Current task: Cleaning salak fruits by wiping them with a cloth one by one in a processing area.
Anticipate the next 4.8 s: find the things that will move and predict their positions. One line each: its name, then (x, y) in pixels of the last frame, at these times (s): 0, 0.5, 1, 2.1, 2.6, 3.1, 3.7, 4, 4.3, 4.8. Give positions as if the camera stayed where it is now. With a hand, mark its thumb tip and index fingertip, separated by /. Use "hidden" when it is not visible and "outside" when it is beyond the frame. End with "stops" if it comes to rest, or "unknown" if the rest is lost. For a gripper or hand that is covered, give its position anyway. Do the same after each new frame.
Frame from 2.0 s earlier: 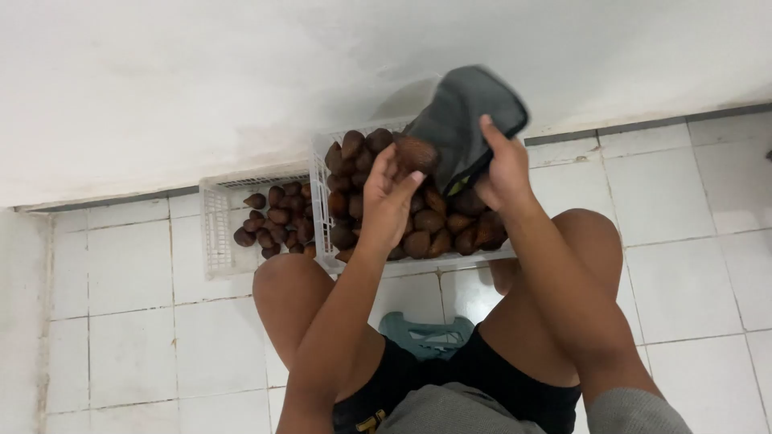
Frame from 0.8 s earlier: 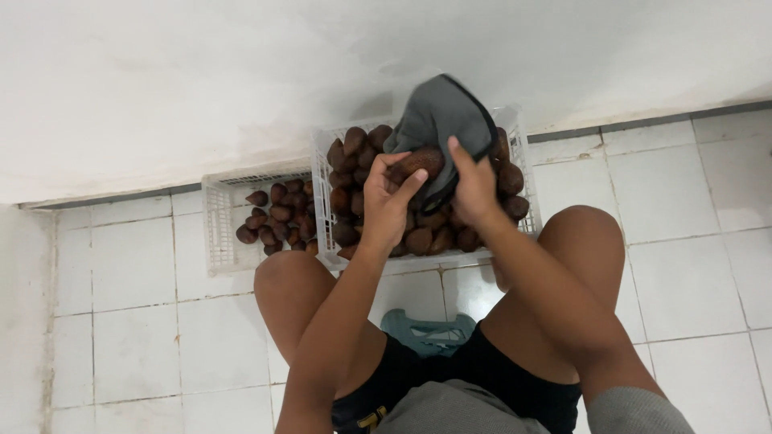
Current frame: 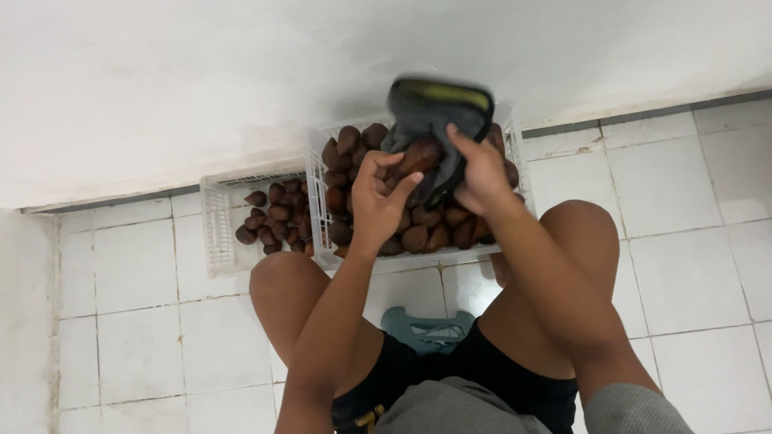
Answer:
gray and yellow cloth: (439, 121) (413, 141) (472, 114) (416, 151) (462, 115) (442, 121) (407, 149) (458, 111) (412, 159) (466, 118)
brown salak fruit: (419, 157) (413, 175) (404, 152) hidden (410, 156) (427, 165) (413, 161) (407, 160) (410, 161) (414, 162)
left hand: (415, 170)/(399, 162) (419, 176)/(421, 162) (391, 161)/(394, 143) (416, 184)/(411, 162) (406, 168)/(399, 152) (422, 179)/(417, 158) (418, 181)/(411, 161) (407, 173)/(400, 144) (405, 173)/(402, 150) (413, 172)/(409, 141)
right hand: (450, 123)/(441, 119) (433, 155)/(424, 137) (469, 144)/(482, 123) (431, 160)/(420, 141) (456, 146)/(465, 122) (453, 126)/(447, 124) (423, 163)/(417, 125) (464, 116)/(468, 119) (409, 182)/(423, 127) (468, 138)/(481, 125)

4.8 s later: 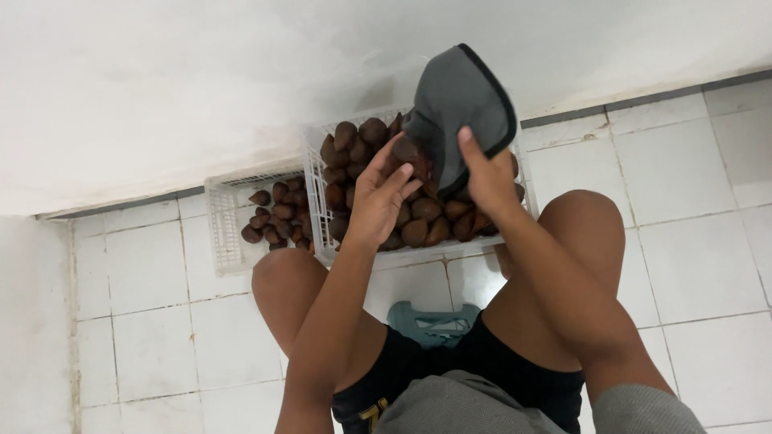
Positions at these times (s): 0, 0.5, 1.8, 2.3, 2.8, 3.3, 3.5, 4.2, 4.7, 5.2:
gray and yellow cloth: (461, 108) (431, 120) (419, 139) (408, 161) (471, 113) (426, 145) (451, 143) (408, 146) (475, 100) (401, 140)
brown salak fruit: (409, 156) (414, 164) (412, 174) (401, 164) (388, 153) (414, 175) (404, 163) (423, 188) (403, 162) (408, 178)
left hand: (408, 165)/(403, 134) (410, 177)/(404, 146) (412, 179)/(402, 150) (404, 168)/(391, 140) (393, 166)/(371, 132) (422, 183)/(413, 158) (411, 175)/(394, 147) (431, 197)/(431, 176) (402, 172)/(383, 151) (419, 185)/(407, 162)
right hand: (463, 129)/(476, 115) (446, 135)/(441, 123) (440, 160)/(443, 140) (408, 177)/(407, 132) (477, 143)/(478, 111) (429, 134)/(421, 163) (442, 120)/(452, 125) (421, 146)/(431, 180) (470, 126)/(474, 102) (425, 147)/(422, 177)

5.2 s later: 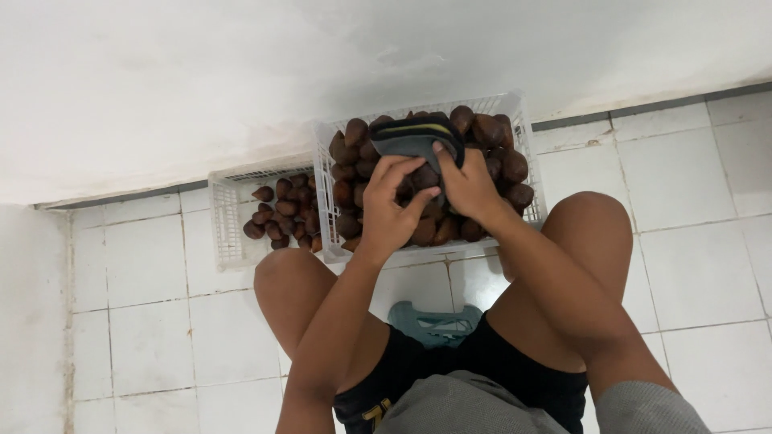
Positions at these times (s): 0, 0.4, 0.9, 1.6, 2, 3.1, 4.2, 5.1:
gray and yellow cloth: (417, 139) (470, 129) (478, 119) (423, 138) (284, 166) hidden (335, 125) (616, 88)
brown salak fruit: (423, 176) (422, 159) (399, 162) (357, 174) (290, 194) hidden (253, 247) (253, 247)
left hand: (434, 184)/(424, 160) (424, 171)/(409, 140) (392, 168)/(387, 153) (336, 192)/(322, 174) (235, 218)/(224, 206) (138, 218)/(136, 222) (236, 170)/(237, 158) (492, 213)/(492, 187)
right hand: (441, 146)/(436, 177) (476, 121)/(478, 142) (481, 115)/(470, 127) (407, 173)/(421, 144) (272, 212)/(287, 165) (253, 228)/(268, 223) (319, 148)/(347, 119) (604, 94)/(620, 75)

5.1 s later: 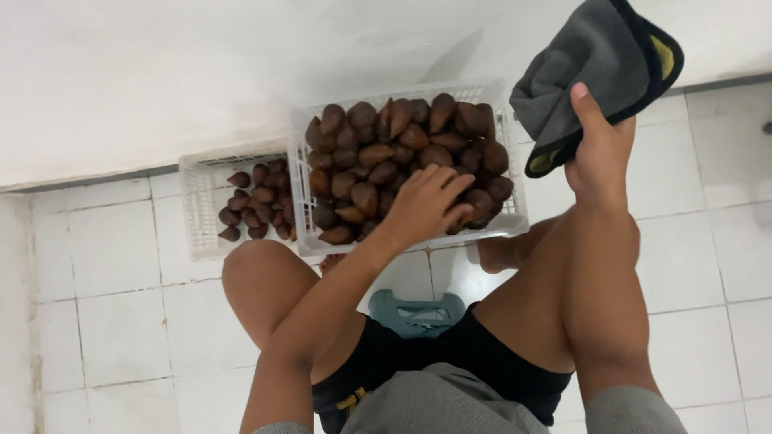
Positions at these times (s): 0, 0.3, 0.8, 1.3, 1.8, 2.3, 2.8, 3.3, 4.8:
gray and yellow cloth: (594, 80) (592, 76) (504, 98) (384, 158) (453, 98) (415, 124) (396, 143) (440, 110) (451, 108)
brown salak fruit: hidden (481, 205) (431, 155) (416, 154) (400, 152) (411, 160) (396, 176) (390, 150) (397, 153)
left hand: (469, 205)/(470, 178) (480, 215)/(485, 182) (436, 172)/(419, 143) (406, 171)/(400, 150) (396, 160)/(390, 140) (407, 170)/(410, 145) (407, 176)/(401, 151) (386, 156)/(383, 136) (388, 165)/(383, 138)
right hand: (581, 86)/(598, 65) (571, 84)/(593, 62) (470, 126)/(525, 118) (392, 172)/(391, 125) (447, 110)/(472, 110) (424, 130)/(420, 129) (418, 144)/(406, 124) (435, 142)/(449, 125) (443, 140)/(463, 128)

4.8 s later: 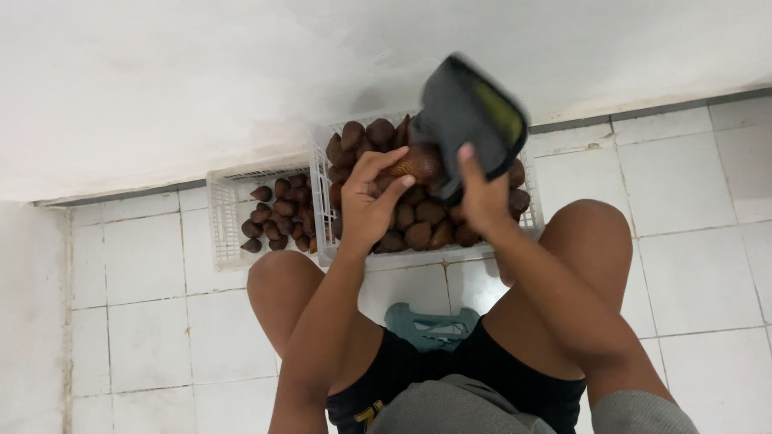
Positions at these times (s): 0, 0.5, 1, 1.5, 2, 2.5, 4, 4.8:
gray and yellow cloth: (469, 121) (445, 129) (425, 159) (466, 126) (452, 132) (468, 123) (443, 133) (481, 128)
brown salak fruit: (417, 164) (420, 175) (407, 194) (416, 172) (410, 159) (382, 152) (421, 174) (375, 159)
left hand: (409, 175)/(404, 149) (414, 184)/(428, 166) (420, 187)/(414, 164) (423, 186)/(411, 153) (415, 167)/(404, 153) (384, 159)/(377, 144) (425, 190)/(415, 154) (366, 158)/(373, 147)
right hand: (462, 152)/(482, 140) (437, 144)/(449, 136) (429, 169)/(424, 143) (457, 149)/(472, 130) (445, 139)/(462, 134) (462, 140)/(481, 133) (446, 161)/(444, 147) (506, 145)/(513, 121)

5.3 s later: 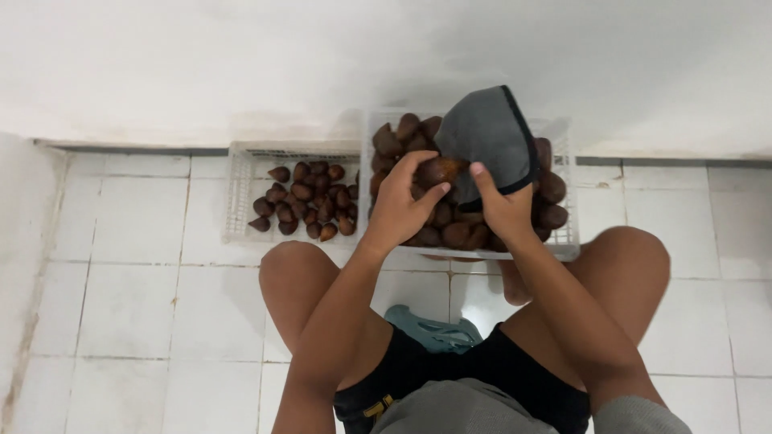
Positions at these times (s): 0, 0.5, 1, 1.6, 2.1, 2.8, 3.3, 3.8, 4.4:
gray and yellow cloth: (487, 142) (307, 155) (297, 192) (305, 204) (283, 182) (521, 115) (583, 107) (607, 116) (633, 125)
brown salak fruit: (439, 172) (269, 178) (278, 196) hidden hidden hidden hidden hidden hidden
left hand: (450, 183)/(438, 152) (255, 182)/(245, 157) (178, 188)/(162, 172) (186, 177)/(171, 162) (185, 173)/(193, 165) (316, 154)/(317, 148) (422, 187)/(418, 173) (432, 226)/(429, 198) (483, 206)/(481, 182)
right hand: (477, 168)/(489, 142) (282, 182)/(296, 145) (284, 198)/(290, 196) (281, 205)/(297, 203) (262, 197)/(281, 181) (512, 127)/(536, 99) (576, 117)/(603, 92) (592, 132)/(624, 109) (618, 136)/(653, 119)

